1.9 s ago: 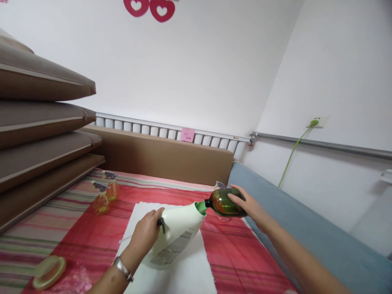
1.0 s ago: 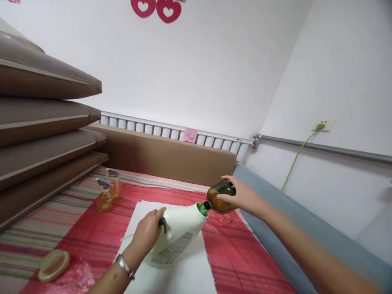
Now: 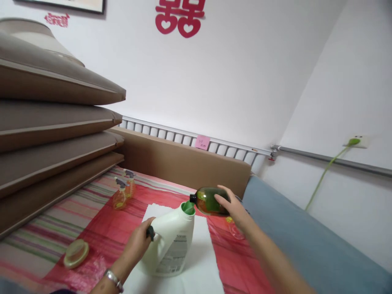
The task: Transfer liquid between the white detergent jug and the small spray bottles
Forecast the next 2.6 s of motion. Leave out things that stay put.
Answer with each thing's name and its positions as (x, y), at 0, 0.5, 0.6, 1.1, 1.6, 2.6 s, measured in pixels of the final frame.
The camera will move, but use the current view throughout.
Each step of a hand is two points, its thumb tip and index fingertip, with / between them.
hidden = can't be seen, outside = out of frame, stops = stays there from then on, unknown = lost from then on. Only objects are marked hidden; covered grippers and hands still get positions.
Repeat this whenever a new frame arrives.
white detergent jug: (171, 243) (170, 239) (171, 239) (179, 233) stops
dark green bottle: (212, 201) (215, 232) (213, 246) outside (185, 290) (183, 293)
black pump head with tube: (151, 233) (146, 228) (145, 225) (127, 217) (143, 230) (153, 248)
left hand: (154, 232)/(160, 221) (152, 234)/(154, 218) (151, 234)/(154, 218) (138, 202)/(138, 193) (158, 216)/(157, 204) (168, 236)/(173, 237)
right hand: (216, 193)/(217, 185) (226, 221)/(217, 221) (224, 236)/(215, 234) (197, 273)/(184, 288) (197, 269)/(182, 274) outside/(194, 267)

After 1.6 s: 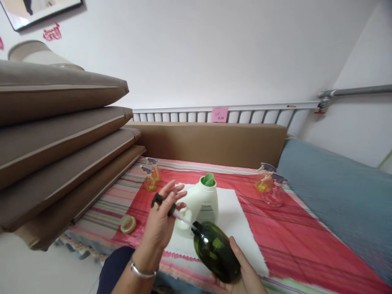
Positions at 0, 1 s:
black pump head with tube: (165, 205) (177, 219)
left hand: (176, 193)/(175, 183) (190, 208)/(196, 209)
right hand: (226, 234)/(213, 238) (223, 282)/(223, 233)

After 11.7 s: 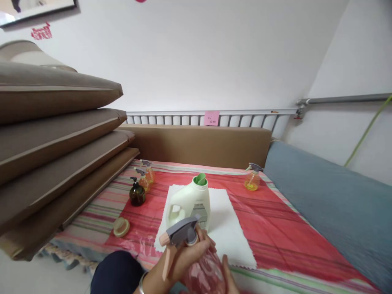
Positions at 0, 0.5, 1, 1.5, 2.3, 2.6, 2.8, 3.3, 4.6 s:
white detergent jug: (191, 205) (191, 205) (191, 205) (191, 205) (191, 205) (191, 205) (193, 208) (197, 211) (206, 213)
clear pink bottle: (205, 273) (207, 279) (207, 281) (209, 273) (211, 276) (225, 271) (233, 265) (261, 226) (273, 193)
grey and pink trigger spray head: (181, 232) (179, 232) (175, 239) (176, 229) (161, 221) (112, 196) (140, 199) (172, 203) (187, 204)
left hand: (208, 239)/(205, 244) (209, 245)/(204, 246) (208, 259)/(201, 262) (207, 249)/(205, 255) (178, 214)/(181, 225) (144, 189)/(148, 191) unknown

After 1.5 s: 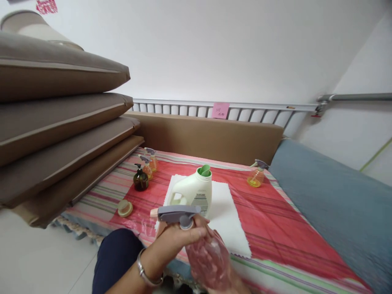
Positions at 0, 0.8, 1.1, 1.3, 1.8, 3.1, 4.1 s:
white detergent jug: (193, 192) (193, 192) (193, 192) (195, 196) (198, 201) (207, 203) (207, 203)
clear pink bottle: (208, 257) (208, 260) (221, 257) (229, 252) (262, 220) (279, 190) (278, 184)
grey and pink trigger spray head: (178, 215) (165, 205) (117, 178) (144, 185) (174, 192) (189, 194) (188, 194)
left hand: (208, 235)/(205, 241) (182, 200)/(184, 210) (148, 174)/(152, 177) unknown
right hand: (226, 253)/(209, 243) (224, 247)/(202, 239) (230, 246)/(212, 238) (227, 237)/(215, 232) (282, 213)/(268, 209) (291, 181)/(286, 175) (289, 173)/(286, 166)

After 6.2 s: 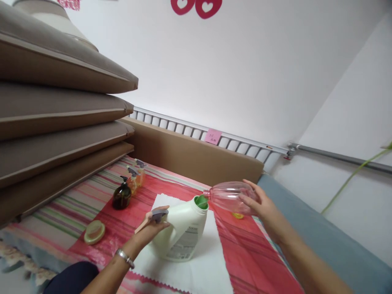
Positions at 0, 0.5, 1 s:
clear pink bottle: (233, 198) (245, 229) outside
grey and pink trigger spray head: (157, 216) (145, 210) (123, 206)
left hand: (169, 222)/(169, 208) (160, 210)/(159, 200) (144, 193)/(152, 184)
right hand: (241, 191)/(245, 180) (261, 230)/(245, 216) (216, 283)/(199, 273)

